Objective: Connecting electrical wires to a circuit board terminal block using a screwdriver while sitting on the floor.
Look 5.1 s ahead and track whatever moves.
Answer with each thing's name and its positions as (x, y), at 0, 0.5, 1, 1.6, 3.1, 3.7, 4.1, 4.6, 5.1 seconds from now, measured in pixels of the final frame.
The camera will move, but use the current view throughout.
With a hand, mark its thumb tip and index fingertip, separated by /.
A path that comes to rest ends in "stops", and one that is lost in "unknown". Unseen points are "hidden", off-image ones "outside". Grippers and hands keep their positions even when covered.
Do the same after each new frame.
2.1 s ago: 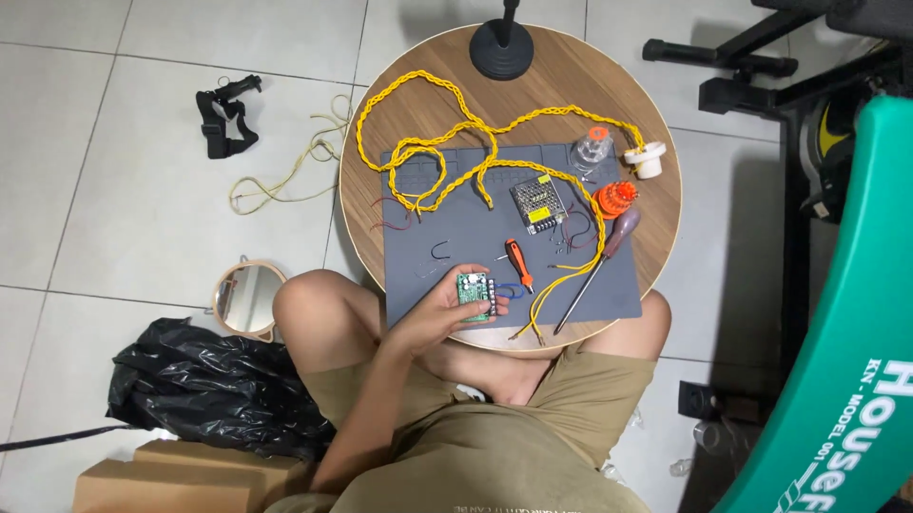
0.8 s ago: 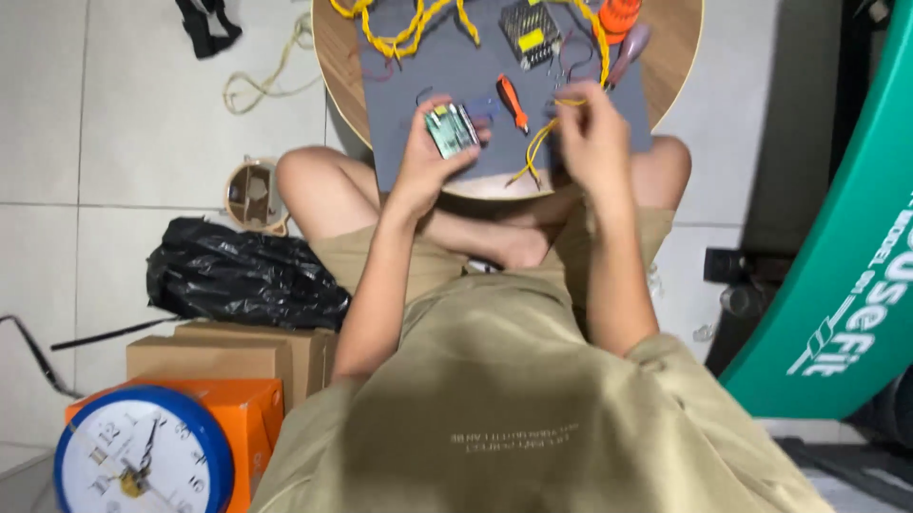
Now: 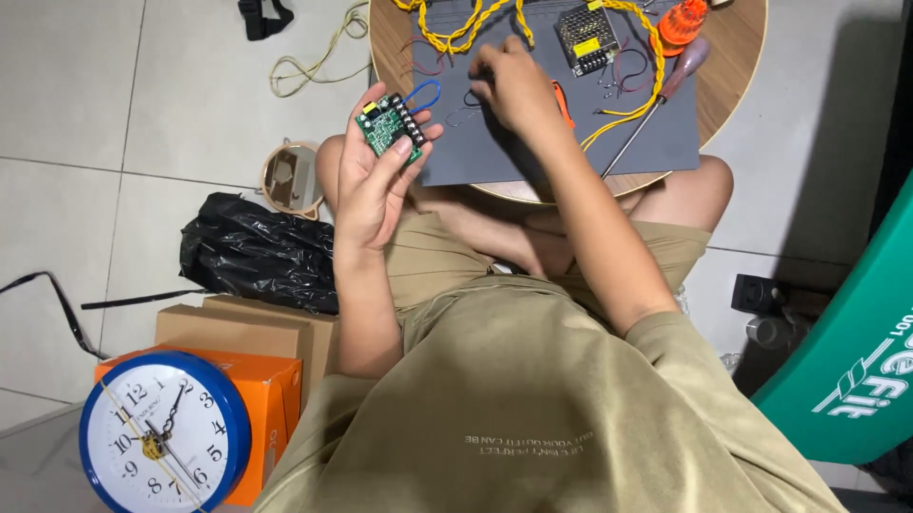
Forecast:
green circuit board with blue wire loop: (389, 127) (420, 149) (475, 191) (469, 169) (486, 226) (491, 212) (485, 210) (509, 215) (500, 214)
short black wire: (466, 97) (485, 63) (554, 85) (581, 132) (566, 149) (534, 168) (526, 171) (566, 146) (554, 157)
left hand: (407, 145)/(380, 86) (441, 190)/(411, 89) (475, 245)/(483, 125) (495, 211)/(460, 111) (511, 198)/(500, 155) (512, 182)/(510, 168) (510, 180)/(511, 171) (542, 195)/(541, 172) (532, 192)/(532, 184)
right hand: (480, 88)/(481, 72) (494, 76)/(503, 71) (544, 91)/(546, 67) (593, 131)/(601, 119) (584, 154)/(587, 143) (554, 178)/(559, 164) (545, 180)/(543, 166) (570, 153)/(579, 128) (555, 167)/(554, 147)

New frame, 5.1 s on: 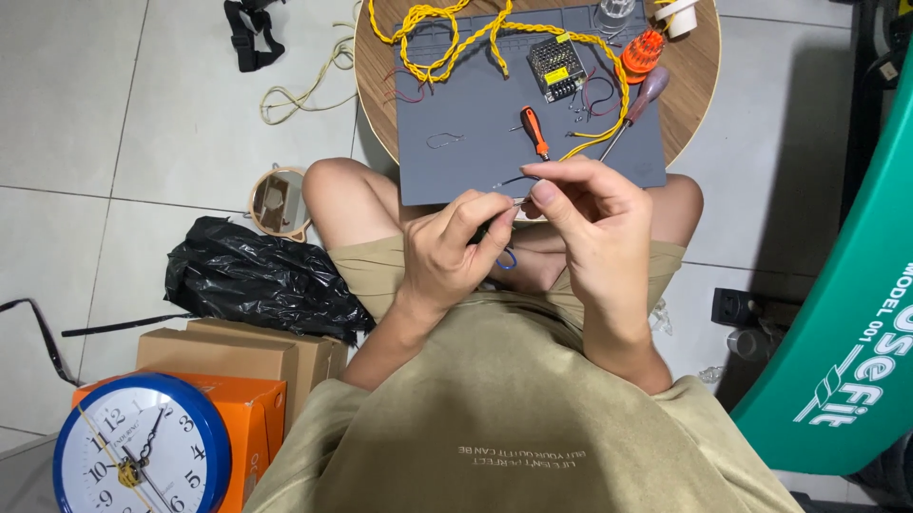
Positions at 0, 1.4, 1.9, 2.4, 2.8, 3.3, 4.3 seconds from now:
green circuit board with blue wire loop: (482, 232) (471, 200) (475, 212) stops
short black wire: (528, 178) (543, 194) (552, 215) (536, 233) (538, 219) (538, 216) (533, 202)
left hand: (513, 211)/(511, 203) (480, 222)/(446, 163) (466, 230)/(450, 161) (469, 231)/(447, 164) (473, 239)/(442, 174) stops
right hand: (534, 187)/(532, 168) (554, 195)/(565, 190) (555, 223)/(580, 217) (541, 252)/(557, 233) (552, 229)/(561, 216) (538, 229)/(557, 219) (540, 220)/(546, 195)

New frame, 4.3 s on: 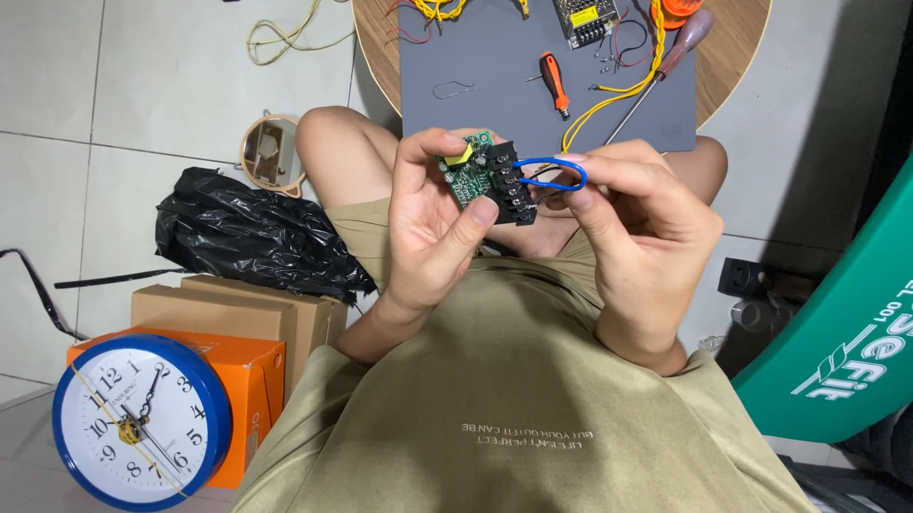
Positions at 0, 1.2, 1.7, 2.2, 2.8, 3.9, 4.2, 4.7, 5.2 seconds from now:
green circuit board with blue wire loop: (488, 178) (483, 178) (485, 179) (481, 178) (483, 179) (426, 162) (433, 153) (443, 173) (451, 190)
short black wire: (556, 171) (551, 169) (551, 164) (557, 177) (557, 179) (468, 121) (470, 110) (498, 126) (501, 143)
long screwdriver with purple handle: (655, 83) (655, 83) (655, 83) (655, 83) (655, 83) (655, 83) (650, 92) (698, 133) (704, 272)
left hand: (492, 211)/(458, 143) (491, 210)/(457, 142) (498, 212)/(457, 149) (492, 208)/(448, 147) (496, 213)/(452, 152) (433, 168)/(420, 103) (435, 150)/(424, 99) (473, 186)/(448, 108) (491, 210)/(453, 142)
right hand: (563, 193)/(573, 164) (552, 191)/(566, 166) (548, 185)/(570, 160) (546, 190)/(570, 165) (541, 192)/(567, 165) (688, 90)/(693, 62) (681, 41)/(696, 43) (772, 96)/(793, 80) (852, 329)/outside

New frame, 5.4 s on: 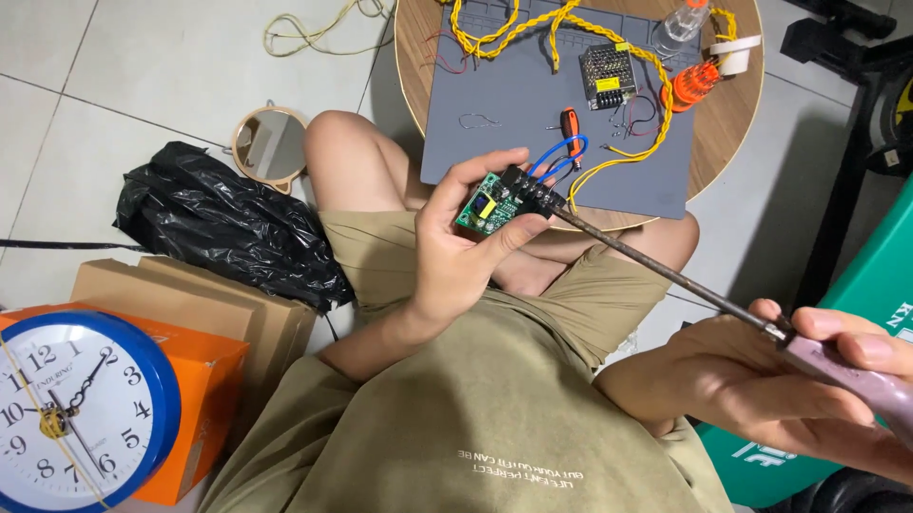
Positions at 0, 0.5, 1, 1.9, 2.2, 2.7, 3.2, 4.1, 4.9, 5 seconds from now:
green circuit board with blue wire loop: (506, 204) (507, 205) (524, 164) (521, 157) stops
short black wire: (566, 167) (568, 168) (568, 133) (552, 130) (549, 129) (547, 129) (555, 126) hidden hidden hidden
long screwdriver with purple handle: (749, 316) (745, 312) (662, 222) (639, 155) (645, 159) (649, 163) (651, 163) (641, 164) (649, 158) (659, 152)
left hand: (543, 228)/(515, 157) (545, 228)/(519, 161) (547, 173)/(538, 121) (523, 151)/(524, 120) (521, 151)/(522, 121) (522, 151)/(521, 121) (527, 148)/(527, 119) (515, 145)/(516, 116) (519, 149)/(520, 122) (524, 145)/(523, 118)
right hand: (818, 372)/(881, 430) (807, 374)/(855, 431) (686, 296)/(785, 300) (620, 139)/(640, 104) (626, 141)/(665, 98) (633, 155)/(639, 113) (645, 157)/(661, 116) (614, 150)/(647, 119) (627, 155)/(661, 126) (627, 148)/(662, 108)

